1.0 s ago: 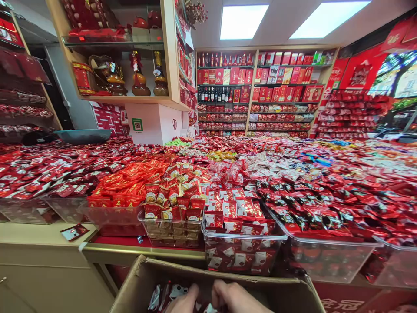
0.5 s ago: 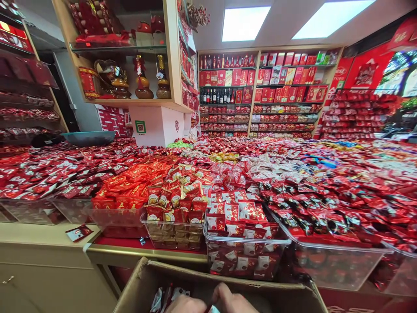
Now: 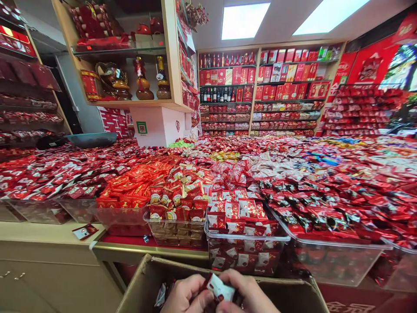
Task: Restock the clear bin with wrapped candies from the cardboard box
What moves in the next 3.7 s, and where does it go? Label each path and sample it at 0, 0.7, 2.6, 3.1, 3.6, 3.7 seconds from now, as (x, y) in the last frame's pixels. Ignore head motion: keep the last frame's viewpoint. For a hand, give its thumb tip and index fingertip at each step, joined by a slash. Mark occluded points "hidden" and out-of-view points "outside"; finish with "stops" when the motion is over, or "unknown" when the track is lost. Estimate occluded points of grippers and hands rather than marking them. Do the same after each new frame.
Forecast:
left hand: (216, 291)/(213, 303) (211, 281)/(220, 284) unknown
right hand: (216, 312)/(216, 294) (228, 277)/(226, 286) (250, 201)/(251, 206) (234, 262)/(231, 265) outside outside

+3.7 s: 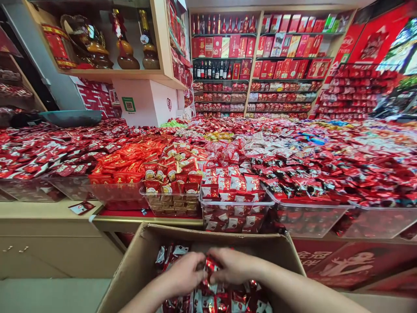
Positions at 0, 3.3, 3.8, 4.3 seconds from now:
red and white wrapped candy: (209, 268) (242, 167) hidden hidden
right hand: (214, 289)/(209, 268) (242, 173)/(243, 165) (233, 175)/(236, 178) (212, 271)/(209, 252)

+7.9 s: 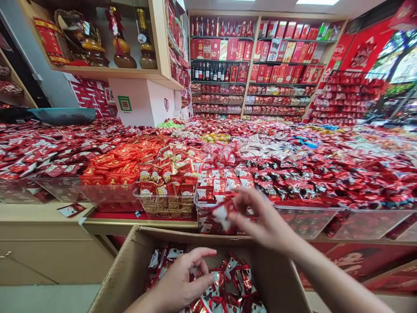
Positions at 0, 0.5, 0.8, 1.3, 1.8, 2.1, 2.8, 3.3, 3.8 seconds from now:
red and white wrapped candy: (223, 213) (235, 163) (236, 164) hidden hidden hidden hidden hidden hidden
red and white wrapped candy: hidden hidden hidden hidden (197, 224) (198, 225) (197, 230) (198, 237) (215, 160)
left hand: (213, 278)/(217, 254) (215, 286)/(220, 271) (216, 285)/(221, 276) (197, 244)/(198, 240) (194, 217)/(196, 223) (192, 214)/(196, 221) (197, 232)/(194, 218) (198, 246)/(200, 226) (195, 237)/(198, 230)
right hand: (233, 212)/(230, 192) (232, 165)/(232, 163) (236, 166)/(232, 161) (205, 210)/(210, 213) (202, 223)/(207, 234) (204, 223)/(207, 235) (207, 227)/(206, 237) (202, 240)/(198, 233) (218, 157)/(221, 162)

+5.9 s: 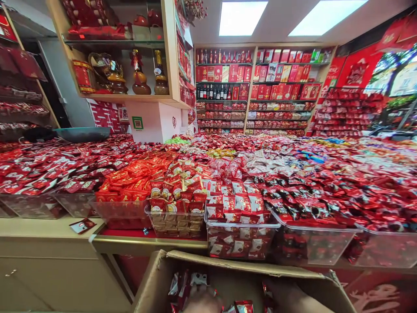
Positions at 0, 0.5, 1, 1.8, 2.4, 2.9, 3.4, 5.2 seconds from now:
red and white wrapped candy: hidden hidden hidden (230, 302) (230, 280) (245, 196) (233, 191) hidden
left hand: outside/(218, 299) (210, 299)/(211, 276) outside/(210, 288) outside/(241, 303) (231, 285)/(226, 253) (208, 244)/(210, 250) (203, 242)/(204, 250) (207, 247)/(207, 253)

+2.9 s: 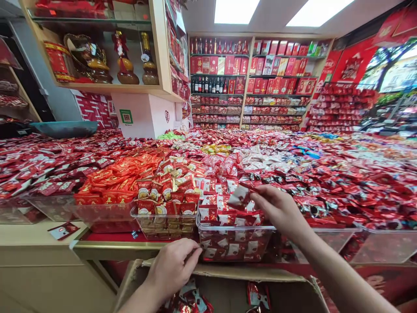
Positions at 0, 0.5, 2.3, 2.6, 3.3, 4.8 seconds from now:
red and white wrapped candy: (240, 197) (227, 190) hidden hidden hidden hidden
red and white wrapped candy: hidden hidden hidden hidden (216, 265) (249, 198)
left hand: (200, 251)/(202, 256) (195, 247)/(196, 255) (199, 253)/(199, 259) (198, 256)/(201, 257) (218, 267)/(219, 256) (200, 256)/(201, 257)
right hand: (252, 197)/(250, 200) (228, 189)/(226, 186) unknown

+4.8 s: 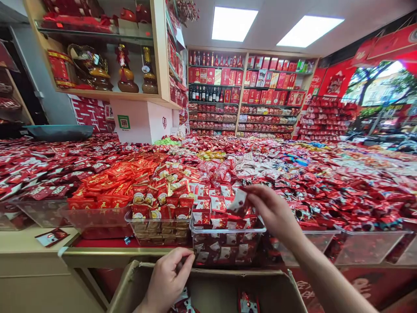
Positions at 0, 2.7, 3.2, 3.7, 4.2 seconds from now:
red and white wrapped candy: hidden hidden (220, 239) (221, 245) (228, 204)

